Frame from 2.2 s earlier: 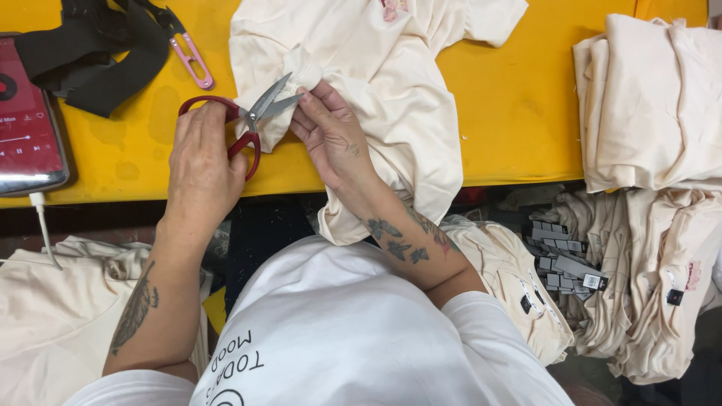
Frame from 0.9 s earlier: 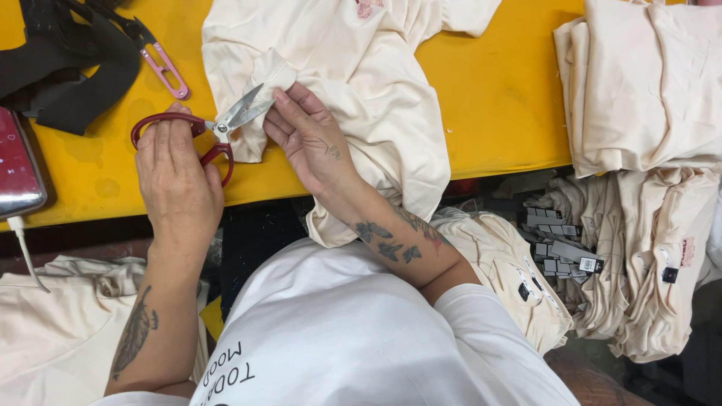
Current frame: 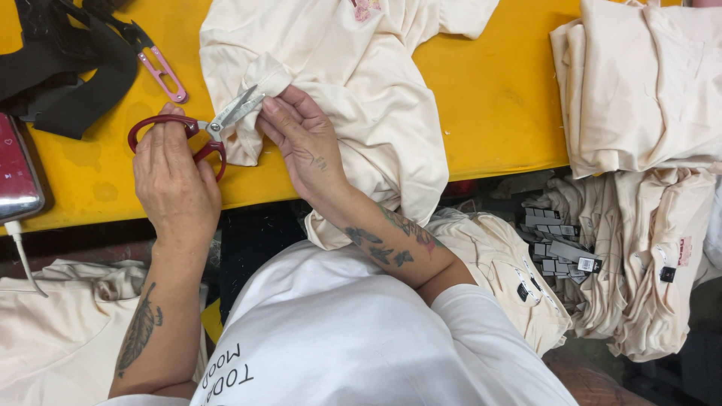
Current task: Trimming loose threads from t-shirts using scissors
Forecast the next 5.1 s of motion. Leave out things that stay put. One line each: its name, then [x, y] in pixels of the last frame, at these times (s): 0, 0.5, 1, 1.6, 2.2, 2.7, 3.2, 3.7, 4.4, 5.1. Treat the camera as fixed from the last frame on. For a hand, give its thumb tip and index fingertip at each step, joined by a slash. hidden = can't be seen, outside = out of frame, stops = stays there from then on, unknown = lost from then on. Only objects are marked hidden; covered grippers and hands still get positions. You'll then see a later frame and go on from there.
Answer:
red-handled scissors: [210, 131] [211, 133] [217, 136] [170, 131] [155, 116] [143, 118] [143, 118] [143, 118] [135, 114] [266, 116]
cream t-shirt: [336, 85] [339, 85] [338, 85] [340, 95] [309, 108] [314, 110] [330, 109] [293, 118] [320, 115] [332, 102]
left hand: [188, 156]/[177, 115] [196, 161]/[183, 119] [201, 166]/[190, 125] [172, 156]/[154, 133] [161, 145]/[123, 118] [296, 116]/[295, 120] [236, 80]/[221, 57] [206, 69]/[198, 58] [145, 135]/[123, 133] [232, 136]/[236, 94]
right hand: [268, 104]/[269, 88] [274, 106]/[276, 84] [267, 117]/[272, 94] [459, 40]/[476, 29] [306, 126]/[310, 112] [335, 90]/[335, 83] [392, 66]/[391, 43] [339, 134]/[320, 122] [332, 110]/[336, 86] [331, 102]/[334, 86]

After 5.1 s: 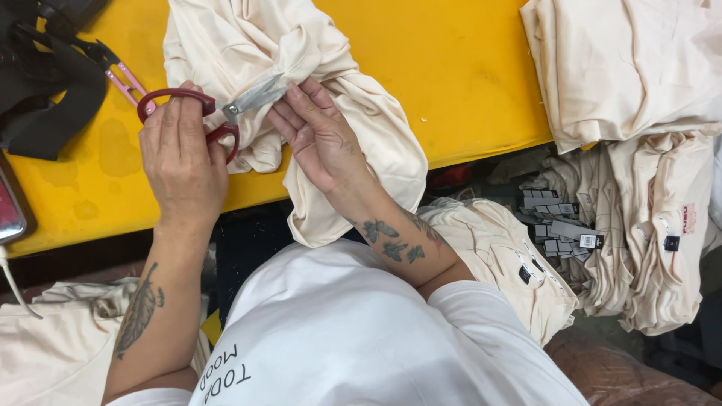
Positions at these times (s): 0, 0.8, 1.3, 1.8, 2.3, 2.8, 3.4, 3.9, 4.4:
red-handled scissors: [223, 114] [234, 113] [233, 110] [234, 123] [238, 119] [235, 121] [224, 113] [222, 106] [226, 98]
left hand: [197, 139]/[194, 96] [214, 149]/[210, 100] [211, 144]/[210, 100] [221, 159]/[218, 118] [218, 155]/[217, 118] [219, 161]/[218, 121] [202, 139]/[191, 97] [187, 139]/[187, 94] [196, 130]/[195, 91]
right hand: [292, 96]/[294, 79] [301, 90]/[303, 69] [295, 96]/[299, 74] [291, 97]/[295, 73] [290, 94]/[294, 74] [300, 91]/[303, 68] [301, 89]/[304, 74] [298, 91]/[299, 74] [294, 93]/[293, 74]

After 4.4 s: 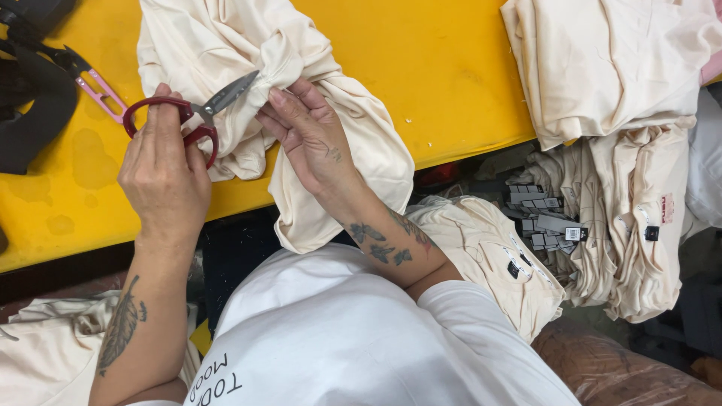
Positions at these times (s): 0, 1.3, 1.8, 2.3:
red-handled scissors: [200, 113] [65, 123] [35, 156] [35, 156]
cream t-shirt: [275, 99] [305, 95] [316, 69] [307, 46]
left hand: [174, 139]/[171, 99] [82, 122]/[47, 108] [60, 34]/[56, 1] [12, 24]/outside
right hand: [276, 98]/[274, 79] [504, 59]/[507, 42] [485, 48]/[488, 31] [596, 3]/[585, 5]

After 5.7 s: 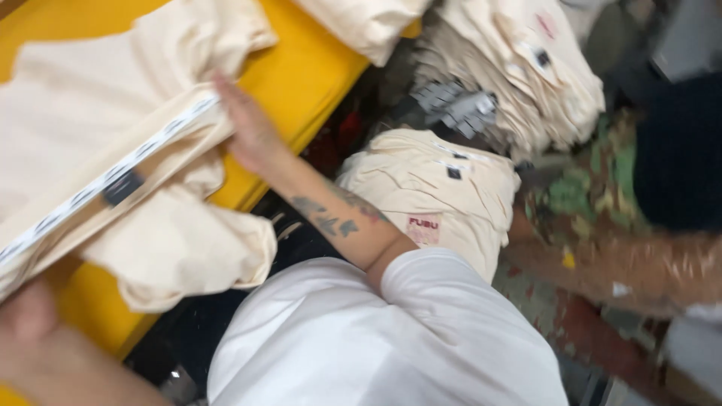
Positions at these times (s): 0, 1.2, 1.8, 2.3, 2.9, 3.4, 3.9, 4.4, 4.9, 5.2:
red-handled scissors: outside outside outside outside [26, 293] [5, 312] [93, 277] [101, 274] [95, 275] [95, 277]
cream t-shirt: [130, 169] [133, 195] [121, 197] [123, 182] [126, 190] [135, 188] stops
right hand: [215, 80]/[195, 81] [116, 207]/[85, 188] [135, 210]/[121, 200] [130, 238]/[122, 226] [127, 246]/[118, 233] [134, 234]/[126, 225] [146, 216]/[135, 208] [152, 221]/[138, 213] stops

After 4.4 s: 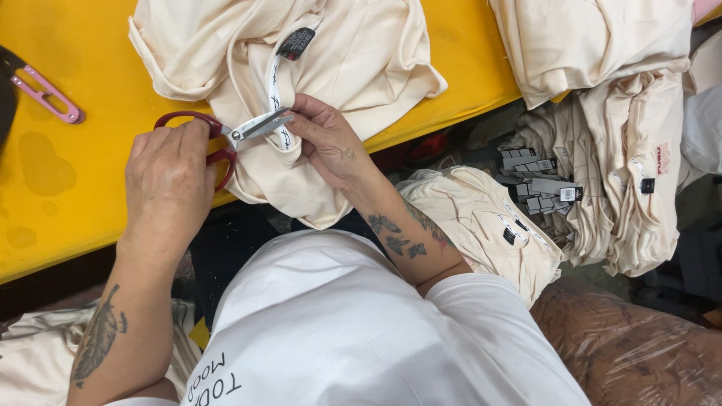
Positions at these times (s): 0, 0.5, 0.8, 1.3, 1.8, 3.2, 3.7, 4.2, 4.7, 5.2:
red-handled scissors: [230, 136] [225, 135] [224, 136] [221, 137] [223, 138] [103, 137] stops
pink thread snips: [42, 90] [42, 90] [42, 90] [42, 90] [42, 90] [42, 90] [42, 90] [42, 90] [33, 76] [147, 99]
left hand: [200, 164]/[200, 148] [198, 165]/[198, 140] [195, 159]/[200, 138] [195, 164]/[195, 138] [196, 165]/[195, 136] [244, 125]/[246, 126] [215, 122]/[219, 125] [235, 132]/[239, 138] [61, 84]/[11, 72] [156, 115]/[148, 70]
right hand: [285, 119]/[278, 106] [286, 117]/[279, 104] [287, 120]/[279, 104] [284, 118]/[277, 106] [284, 115]/[277, 104] [259, 123]/[257, 111] [266, 126]/[263, 122] [263, 129]/[260, 126] [273, 119]/[264, 116] [275, 126]/[271, 116]

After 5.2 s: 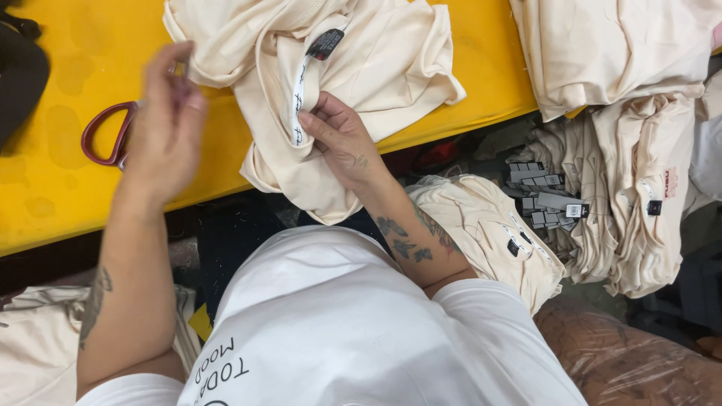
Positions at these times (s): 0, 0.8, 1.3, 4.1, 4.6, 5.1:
cream t-shirt: [318, 81] [319, 79] [320, 80] [371, 101] [360, 96] [361, 82]
pink thread snips: [180, 81] [281, 118] [281, 114] hidden hidden hidden
left hand: [188, 98]/[185, 54] [279, 130]/[282, 102] [277, 125]/[280, 96] unknown
right hand: [300, 118]/[297, 107] [304, 115]/[298, 104] [303, 115]/[297, 104] [279, 128]/[276, 138] [269, 118]/[259, 124] [297, 106]/[281, 102]

